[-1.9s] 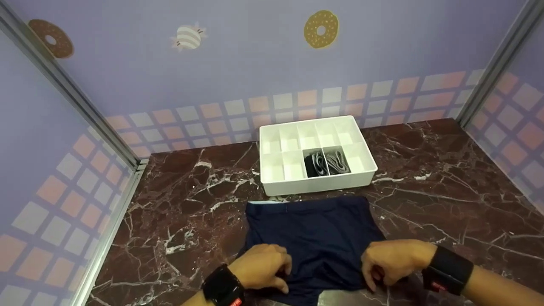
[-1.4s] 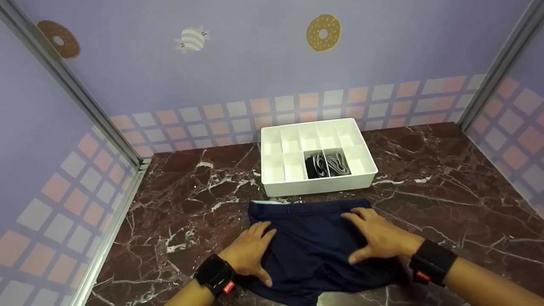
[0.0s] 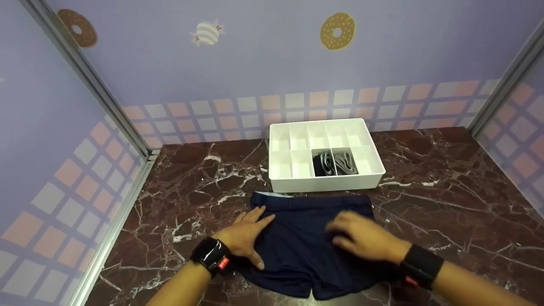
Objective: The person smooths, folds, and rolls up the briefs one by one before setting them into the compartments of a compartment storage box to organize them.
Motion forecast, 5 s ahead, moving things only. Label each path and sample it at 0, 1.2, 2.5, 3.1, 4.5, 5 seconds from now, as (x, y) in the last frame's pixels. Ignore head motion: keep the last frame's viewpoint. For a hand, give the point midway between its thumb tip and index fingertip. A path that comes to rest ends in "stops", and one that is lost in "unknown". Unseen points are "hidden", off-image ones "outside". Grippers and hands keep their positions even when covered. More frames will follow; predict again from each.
navy blue boxer briefs: (314, 243) (321, 244) (315, 248) (337, 237) (344, 252) (324, 249)
left hand: (267, 236) (248, 244) (253, 266) (356, 284) (312, 270) (286, 239)
right hand: (328, 235) (284, 192) (282, 179) (360, 190) (353, 219) (353, 242)

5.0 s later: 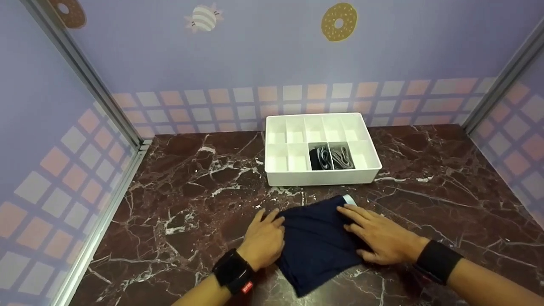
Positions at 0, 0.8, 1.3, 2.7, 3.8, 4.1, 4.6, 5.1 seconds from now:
navy blue boxer briefs: (318, 242) (309, 235) (309, 238) (301, 241) (305, 243) (307, 245) stops
left hand: (280, 232) (283, 237) (277, 247) (277, 239) (271, 271) (267, 281) (266, 275) (264, 281)
right hand: (348, 236) (325, 235) (334, 239) (324, 242) (334, 251) (338, 254) (340, 277) (340, 276)

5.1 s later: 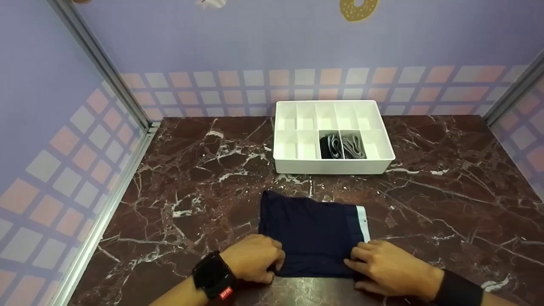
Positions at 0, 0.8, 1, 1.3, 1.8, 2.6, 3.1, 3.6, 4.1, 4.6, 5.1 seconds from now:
navy blue boxer briefs: (312, 237) (315, 226) (314, 222) (309, 219) (308, 215) (319, 225) (318, 222) (314, 222) (314, 216) (315, 210) (314, 208)
left hand: (269, 267) (274, 215) (275, 198) (278, 191) (278, 212) (309, 257) (304, 259) unknown
right hand: (346, 267) (349, 217) (346, 203) (341, 195) (330, 221) (324, 222) (331, 274) (328, 255) (318, 257) (321, 237) (320, 236)

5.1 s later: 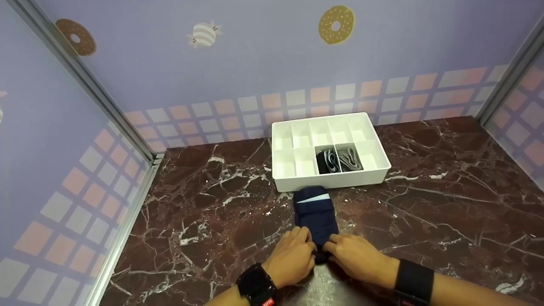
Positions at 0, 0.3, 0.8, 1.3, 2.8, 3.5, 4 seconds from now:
navy blue boxer briefs: (316, 224) (317, 225) (317, 223) (318, 228) (319, 226) (327, 240) (322, 236)
left hand: (310, 251) (314, 250) (310, 238) (310, 244) (309, 229) (316, 232) (308, 236)
right hand: (325, 252) (325, 247) (325, 244) (326, 241) (321, 220) (326, 234) (323, 227)

